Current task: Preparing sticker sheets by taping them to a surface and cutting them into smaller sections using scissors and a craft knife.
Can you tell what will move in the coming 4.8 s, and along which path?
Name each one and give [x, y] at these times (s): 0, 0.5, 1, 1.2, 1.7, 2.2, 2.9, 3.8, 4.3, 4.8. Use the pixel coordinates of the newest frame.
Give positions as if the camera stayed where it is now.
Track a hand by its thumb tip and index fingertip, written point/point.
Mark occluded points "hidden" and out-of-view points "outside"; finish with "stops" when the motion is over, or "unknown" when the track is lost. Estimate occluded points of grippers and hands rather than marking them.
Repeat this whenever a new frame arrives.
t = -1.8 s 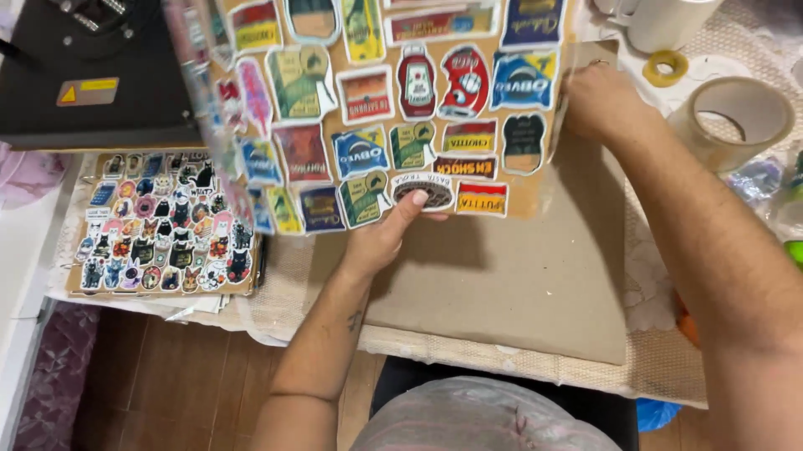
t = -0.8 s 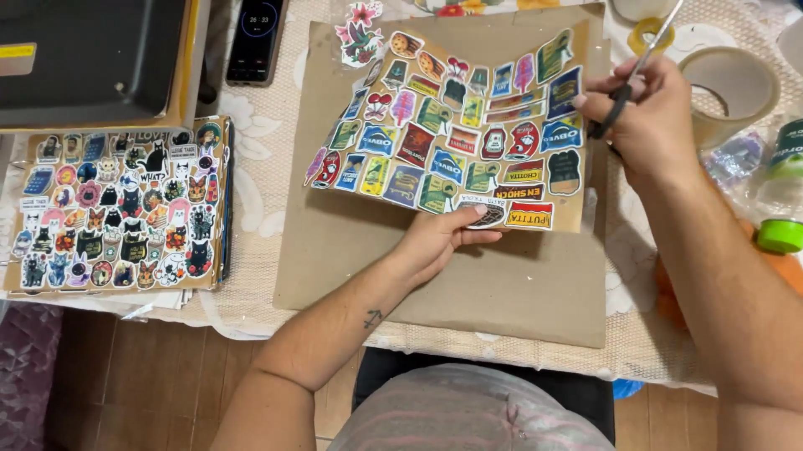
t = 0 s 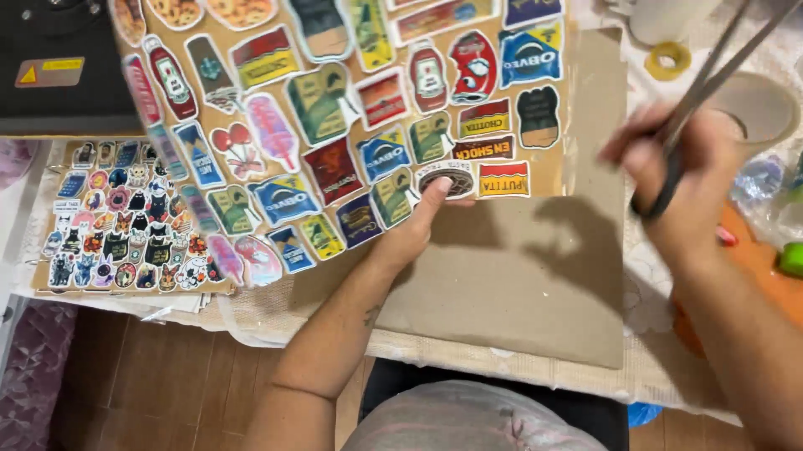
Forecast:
food-brand sticker sheet: [345, 106] [376, 116] [395, 118] [404, 119] [411, 116] [414, 114] [415, 109] [420, 100] [445, 106] [454, 112]
black-handled scissors: [690, 110] [566, 255] [567, 242] [568, 241] [569, 239] [569, 237] [570, 229] [567, 231] [583, 224] [590, 216]
left hand: [450, 179]/[456, 155] [447, 192]/[449, 163] [458, 196]/[460, 168] [455, 191]/[458, 163] [468, 193]/[472, 167] [461, 189]/[470, 165] [460, 188]/[469, 163] [464, 187]/[473, 166] [474, 195]/[485, 178] [490, 205]/[491, 185]
right hand: [630, 140]/[638, 127] [526, 266]/[548, 257] [530, 249]/[551, 248] [530, 248]/[551, 248] [531, 246]/[551, 247] [531, 244]/[550, 246] [534, 242]/[553, 247] [535, 242]/[551, 250] [535, 241]/[551, 244] [540, 228]/[552, 237]

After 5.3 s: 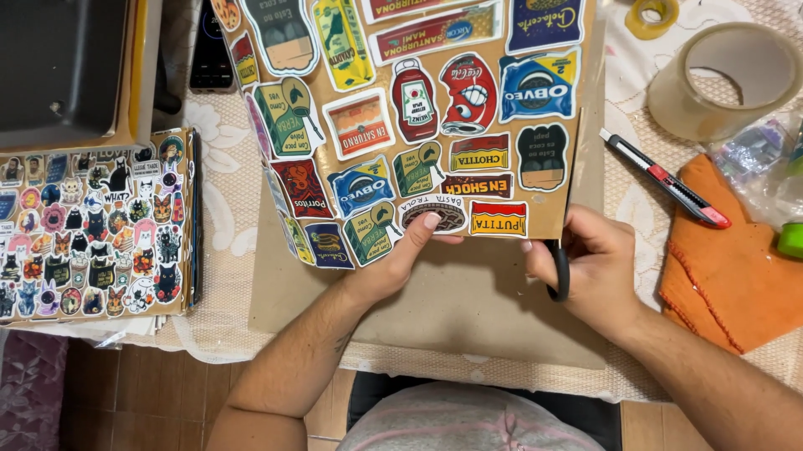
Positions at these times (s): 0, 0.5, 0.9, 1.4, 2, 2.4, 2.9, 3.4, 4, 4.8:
food-brand sticker sheet: [401, 110] [412, 115] [415, 117] [420, 118] [437, 127] [440, 128] [441, 129] [455, 132] [468, 135] [470, 136]
black-handled scissors: [567, 215] [574, 213] [577, 213] [583, 214] [600, 201] [602, 195] [603, 191] [617, 193] [634, 183] [636, 185]
left hand: [447, 217]/[457, 200] [444, 223]/[458, 208] [450, 233]/[449, 199] [452, 230]/[468, 209] [459, 240]/[456, 201] [460, 245]/[455, 204] [459, 243]/[454, 198] [462, 245]/[464, 210] [469, 251]/[469, 220] [467, 249]/[482, 247]
right hand: [526, 239]/[540, 246] [521, 239]/[540, 238] [526, 239]/[544, 239] [523, 241]/[547, 233] [520, 235]/[559, 227] [523, 230]/[560, 226] [522, 227]/[556, 223] [530, 225]/[564, 215] [537, 214]/[576, 211] [542, 208]/[580, 209]

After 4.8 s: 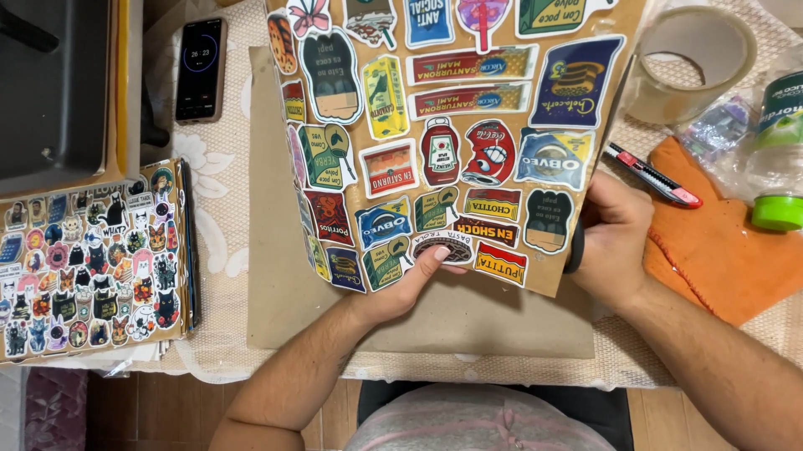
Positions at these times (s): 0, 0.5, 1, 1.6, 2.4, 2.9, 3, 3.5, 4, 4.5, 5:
food-brand sticker sheet: [437, 140] [438, 140] [441, 144] [452, 148] [417, 140] [400, 134] [401, 138] [408, 132] stops
black-handled scissors: [593, 173] [596, 171] [601, 174] [626, 150] [732, 119] [567, 145] [567, 149] [579, 109] [579, 105] [575, 106] [576, 112]
left hand: [445, 250]/[461, 246] [443, 249]/[460, 245] [446, 252]/[461, 250] [448, 256]/[465, 237] [433, 247]/[455, 252] [422, 249]/[443, 238] [422, 247]/[441, 236] [435, 251]/[440, 232] [429, 245]/[452, 248] [430, 244]/[443, 219] [429, 242]/[442, 224]
right hand: [508, 204]/[544, 201] [512, 201]/[546, 198] [513, 221]/[540, 190] [540, 198]/[564, 157] [681, 120]/[695, 96] [489, 204]/[517, 169] [487, 193]/[511, 148] [487, 155]/[519, 115] [494, 161]/[516, 108] [493, 152]/[517, 111] [484, 168]/[513, 129]

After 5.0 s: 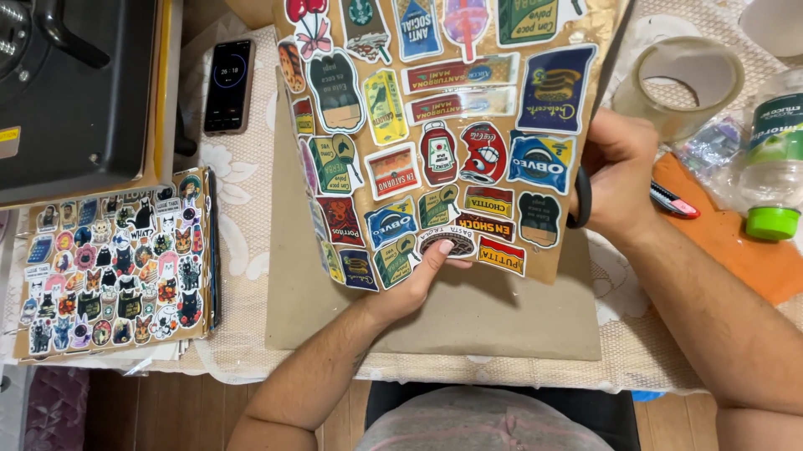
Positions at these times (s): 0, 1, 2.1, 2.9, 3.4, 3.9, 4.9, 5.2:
food-brand sticker sheet: [437, 140] [433, 138] [364, 133] [403, 234] [413, 237] [406, 241] [394, 256] [398, 256]
black-handled scissors: [591, 125] [585, 126] [578, 112] [555, 201] [570, 122] [602, 73] [528, 201] [525, 198]
left hand: [449, 244]/[461, 229] [446, 242]/[462, 228] [435, 233]/[414, 202] [447, 145]/[419, 67] [476, 146]/[456, 146] [474, 160]/[458, 153] [458, 150]/[473, 162] [463, 154]/[478, 162]
right hand: [506, 174]/[533, 140] [498, 161]/[536, 146] [529, 146]/[550, 137] [515, 222]/[542, 219] [535, 176]/[558, 147] [543, 109]/[581, 85] [502, 250]/[499, 207] [495, 245]/[499, 211]

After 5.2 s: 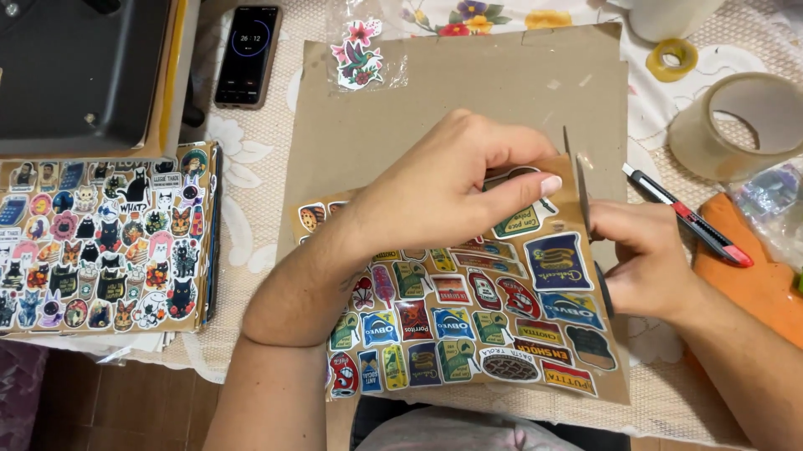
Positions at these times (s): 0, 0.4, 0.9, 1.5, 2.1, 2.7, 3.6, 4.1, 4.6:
food-brand sticker sheet: [454, 288] [456, 288] [455, 288] [454, 281] [455, 273] [447, 270] [449, 277] stops
black-handled scissors: [588, 232] [590, 228] [588, 226] [616, 195] [661, 200] [597, 265] stops
left hand: [554, 182]/[564, 192] [555, 180]/[560, 194] [555, 181]/[561, 191] [553, 172]/[555, 181] [520, 214]/[507, 209] [524, 177]/[517, 178] [533, 188]/[534, 187] [537, 192]/[535, 192] [538, 194]/[532, 193]
right hand: [548, 280]/[553, 241] [548, 278]/[560, 242] [551, 269]/[572, 248] [580, 229]/[591, 224] [593, 248]/[624, 237] [562, 322]/[550, 264] [560, 301]/[580, 295] [563, 319]/[569, 290] [558, 302]/[592, 297]

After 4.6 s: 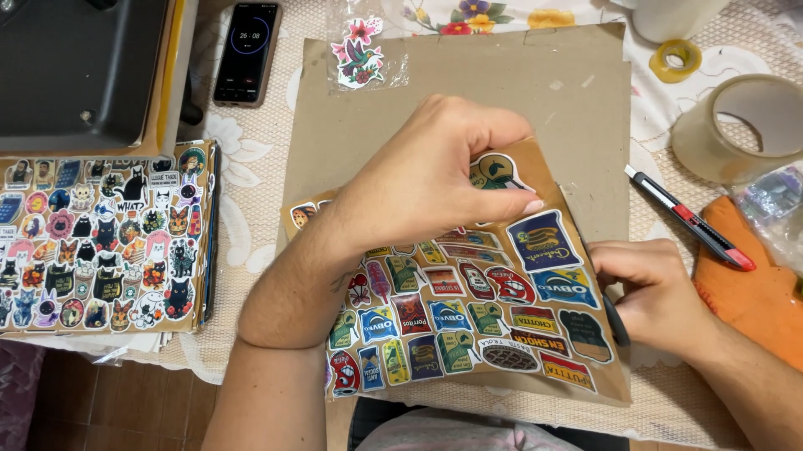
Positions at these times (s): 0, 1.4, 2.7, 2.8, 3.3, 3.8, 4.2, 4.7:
food-brand sticker sheet: [449, 282] [422, 252] stops
black-handled scissors: [593, 269] [635, 198] [644, 145] [646, 150] [618, 168] [644, 149] [658, 152] [637, 155]
clear tape scrap: hidden [575, 186] [575, 184] [587, 202] [595, 197] [589, 179] [587, 177] [619, 187]
left hand: [538, 198]/[532, 198] [571, 197]/[572, 141] [572, 201]/[575, 150] [579, 219]/[601, 159] [605, 199]/[598, 199] [580, 174]/[599, 170] [589, 161]/[572, 173] [610, 204]/[627, 188]
right hand: [557, 306]/[592, 302] [652, 191]/[652, 172] [592, 184]/[622, 167] [609, 195]/[628, 177] [595, 202]/[594, 176] [595, 175]/[618, 159] [589, 183]/[617, 168] [611, 191]/[616, 167]

